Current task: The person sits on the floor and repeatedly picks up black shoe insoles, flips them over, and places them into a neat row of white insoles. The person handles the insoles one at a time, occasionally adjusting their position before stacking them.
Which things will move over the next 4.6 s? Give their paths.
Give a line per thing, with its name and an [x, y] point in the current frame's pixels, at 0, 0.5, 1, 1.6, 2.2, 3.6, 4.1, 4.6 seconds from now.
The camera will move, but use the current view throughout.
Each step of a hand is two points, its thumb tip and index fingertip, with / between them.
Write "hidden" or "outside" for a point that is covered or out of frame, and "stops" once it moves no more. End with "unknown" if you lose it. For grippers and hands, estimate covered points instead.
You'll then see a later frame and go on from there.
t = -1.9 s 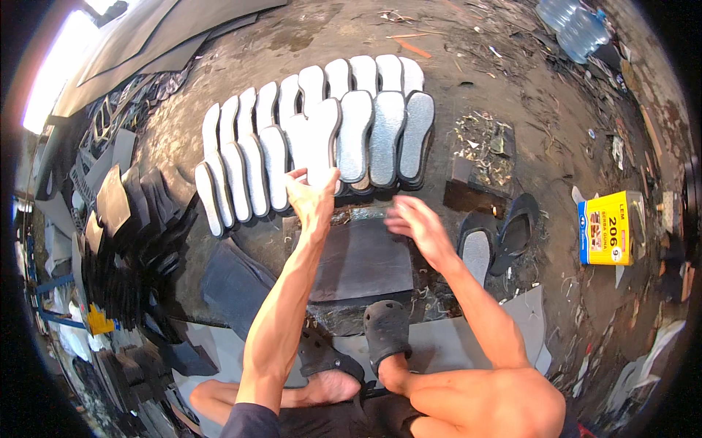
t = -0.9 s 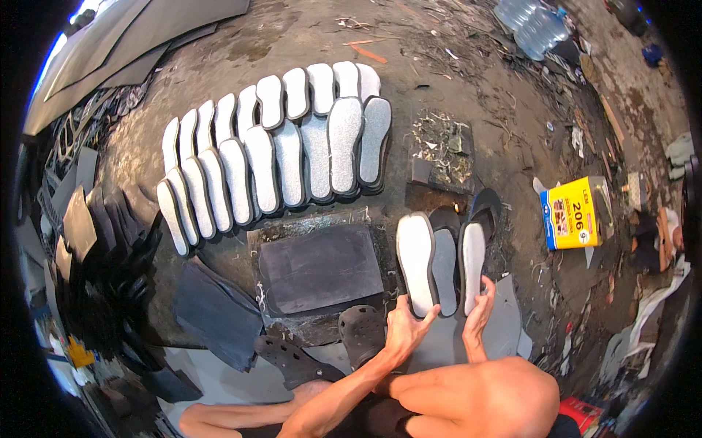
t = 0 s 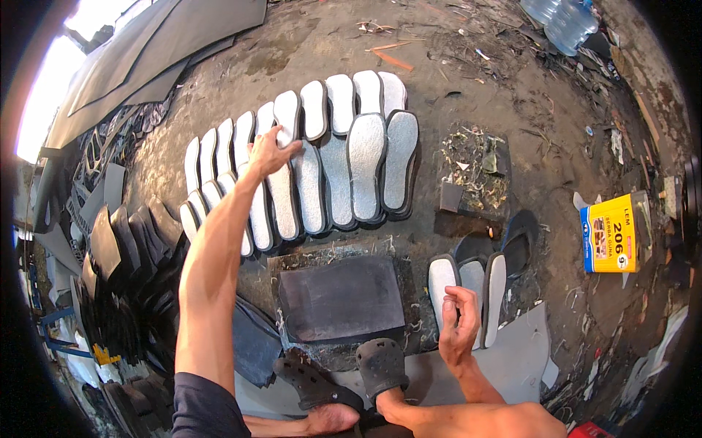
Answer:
black insole with white face: [286, 117] [284, 149] [421, 314] [447, 333] [332, 299] [338, 285] [331, 283] [339, 282]
dark rectangular rubber sheet: [340, 298] [340, 298] [340, 298] [334, 317] [329, 316] stops
left hand: [299, 143]/[277, 127] [245, 188]/[283, 184] [286, 287]/[283, 263] [317, 343]/[318, 334] [298, 304]/[289, 295] [296, 291]/[292, 291] [296, 291]/[287, 284] [340, 318]/[330, 302]
right hand: [448, 302]/[448, 291] [445, 279]/[443, 259] [486, 293]/[481, 273] [491, 300]/[486, 277] [398, 287]/[403, 264] [395, 269]/[407, 240] [352, 276]/[349, 243] [446, 310]/[459, 304]

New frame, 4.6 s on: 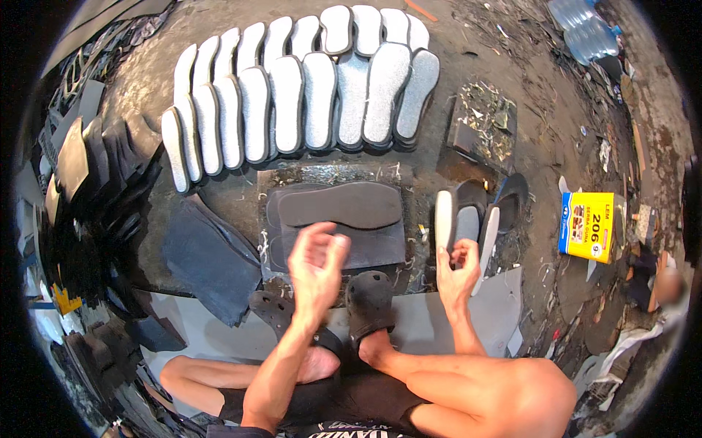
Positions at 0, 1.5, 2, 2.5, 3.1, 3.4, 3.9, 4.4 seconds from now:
black insole with white face: [444, 228] [336, 247] [337, 246] [333, 250] [305, 275] [246, 343] hidden hidden
black insole with white face: [340, 206] [340, 206] [340, 206] [340, 206] [349, 195] [280, 251] hidden hidden
dark rectangular rubber sheet: [353, 235] [353, 235] [353, 235] [353, 235] [339, 228] [278, 284] hidden hidden
left hand: [340, 243]/[330, 225] [293, 255]/[279, 246] [297, 255]/[285, 245] [301, 247]/[284, 257] [288, 271]/[278, 251] [258, 326]/[252, 323] [165, 341]/[152, 336] [185, 252]/[174, 247]
right hand: [441, 254]/[454, 249] [403, 247]/[405, 231] [402, 244]/[404, 229] [403, 240]/[415, 229] [419, 232]/[417, 218] [376, 248]/[392, 258] [380, 235]/[375, 244] [392, 243]/[386, 252]

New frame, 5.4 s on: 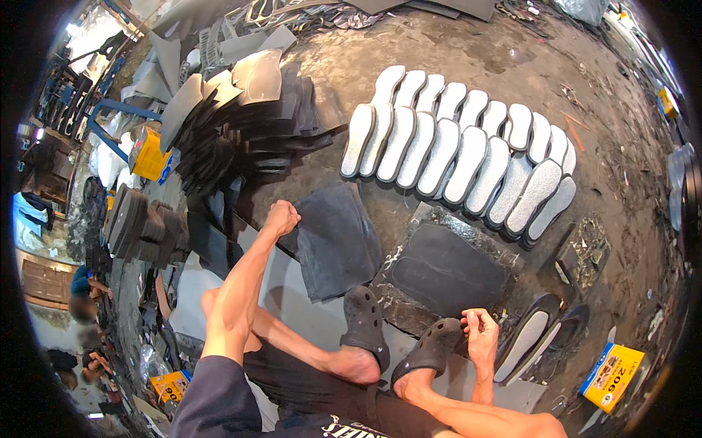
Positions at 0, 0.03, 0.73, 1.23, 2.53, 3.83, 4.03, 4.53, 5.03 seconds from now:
black insole with grey-white face: [522, 344] [522, 344] [522, 344] [522, 344] [543, 337] [463, 286] [464, 286] [464, 284] [483, 282]
dark rectangular rubber sheet: [337, 241] [335, 238] [385, 308] [461, 266] [473, 261] [483, 264] stops
left hand: [296, 217]/[293, 216] [295, 215]/[292, 213] [397, 354]/[418, 342] [423, 268]/[419, 230] [440, 253]/[433, 252] [417, 265]/[411, 255] [417, 266]/[412, 255] [414, 266]/[412, 254] [450, 234]/[448, 215]
right hand: [471, 312]/[463, 316] [470, 311]/[463, 315] [427, 346]/[416, 318] [491, 299]/[506, 290] [589, 335]/[589, 320] [493, 307]/[503, 297] [492, 307]/[503, 297] [492, 294]/[496, 300] [520, 241]/[525, 235]

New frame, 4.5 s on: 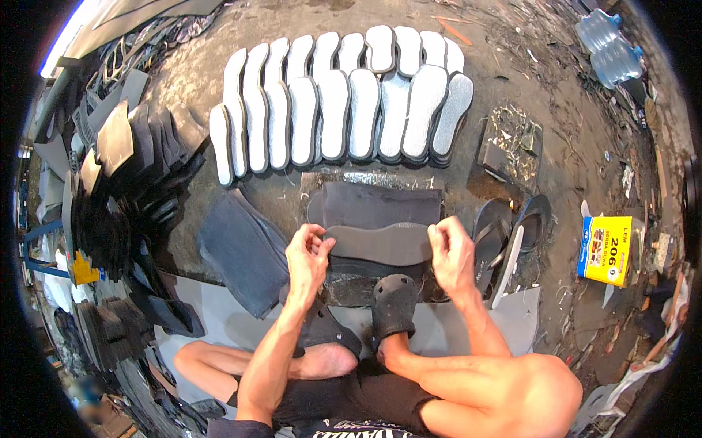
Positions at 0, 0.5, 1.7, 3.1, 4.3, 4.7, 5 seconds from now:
black insole with grey-white face: [380, 244] [393, 237] [393, 237] [393, 237] [384, 243] [259, 282] [100, 299]
black insole with white face: [380, 49] [380, 49] [377, 193] [378, 218] [381, 218] [268, 241] [85, 306]
dark rectangular rubber sheet: [382, 217] [382, 217] [382, 217] [382, 217] [384, 228] [265, 264] [95, 302]
left hand: [333, 241]/[325, 230] [349, 194]/[338, 177] [431, 235]/[422, 188] [330, 224]/[318, 212] [330, 218]/[312, 197] [230, 281]/[215, 277] [113, 339]/[112, 349]
right hand: [426, 233]/[435, 237] [431, 167]/[434, 158] [445, 195]/[429, 186] [430, 224]/[437, 206] [441, 215]/[440, 205] [427, 219]/[426, 213] [436, 230]/[430, 230]

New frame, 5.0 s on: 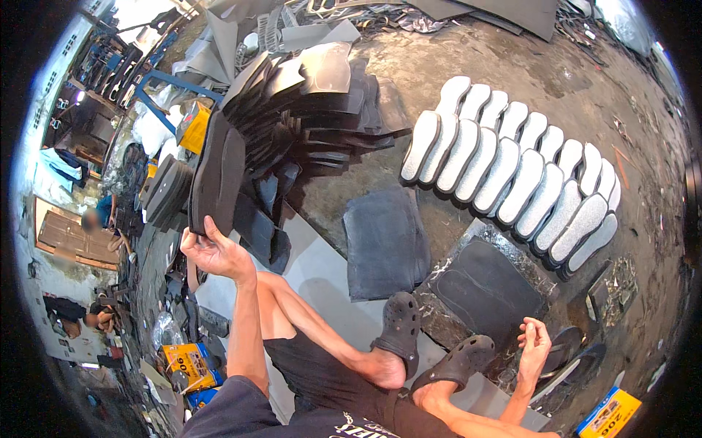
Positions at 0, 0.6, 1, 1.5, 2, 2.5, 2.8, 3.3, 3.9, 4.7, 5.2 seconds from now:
black insole with white face: [555, 382] [555, 382] [555, 382] [555, 382] [555, 382] [555, 382] [555, 382] [555, 382] [555, 382] [553, 383] [553, 342]
dark rectangular rubber sheet: [385, 242] [385, 242] [385, 242] [395, 247] [430, 315] [393, 303] [386, 303] [473, 277] [504, 293] stops
left hand: [207, 219]/[197, 226] [276, 236]/[267, 228] [353, 219]/[347, 201] [378, 275]/[378, 276] [421, 362]/[436, 367] [378, 264]/[373, 267] [374, 254]/[378, 272] [387, 262]/[383, 257] [446, 296]/[455, 272] [440, 289]/[444, 271] [491, 328]/[495, 318]
right hand: [531, 323]/[525, 319] [508, 324]/[504, 321] [506, 329]/[502, 326] [493, 328]/[496, 319] [432, 369]/[435, 325] [423, 335]/[408, 307] [407, 325]/[396, 301] [530, 327]/[525, 316] [548, 297]/[573, 291] [555, 370]/[578, 373] [554, 356]/[579, 327]

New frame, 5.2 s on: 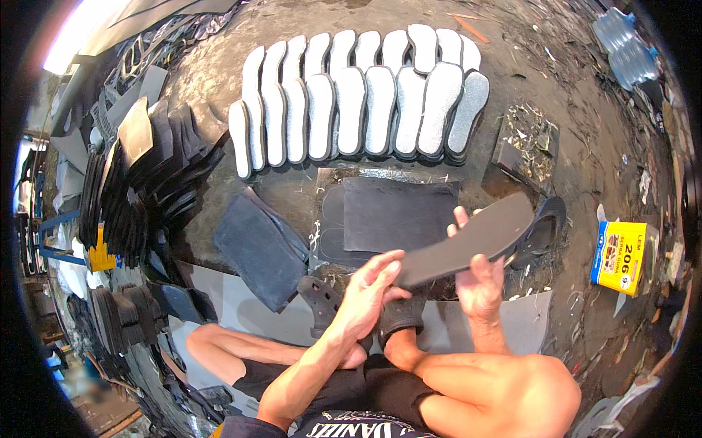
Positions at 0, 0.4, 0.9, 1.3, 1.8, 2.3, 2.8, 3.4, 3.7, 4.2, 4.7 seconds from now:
black insole with white face: [466, 243] [459, 193] [450, 180] [419, 217] [401, 237] [399, 238] [397, 238] [405, 233] stops
black insole with white face: [422, 48] [422, 48] [422, 48] [422, 48] [422, 48] [422, 48] [422, 48] [422, 48] [422, 48] [413, 39] outside
left hand: [392, 265]/[396, 250] [361, 257]/[362, 231] [356, 206]/[356, 213] [356, 238]/[355, 225] [352, 235]/[342, 225] [351, 236]/[342, 227] [351, 234]/[339, 236] [382, 149]/[368, 137] [427, 65]/[383, 49] [430, 46]/[405, 54] outside/[406, 7]
right hand: [478, 258]/[494, 207] [511, 215]/[508, 198] [514, 210]/[514, 190] [477, 227]/[480, 208] [452, 238]/[460, 224] [450, 241]/[458, 225] [447, 238]/[468, 240] [423, 168]/[440, 152] [404, 147]/[426, 109] [410, 149]/[431, 111] [430, 141]/[440, 126]

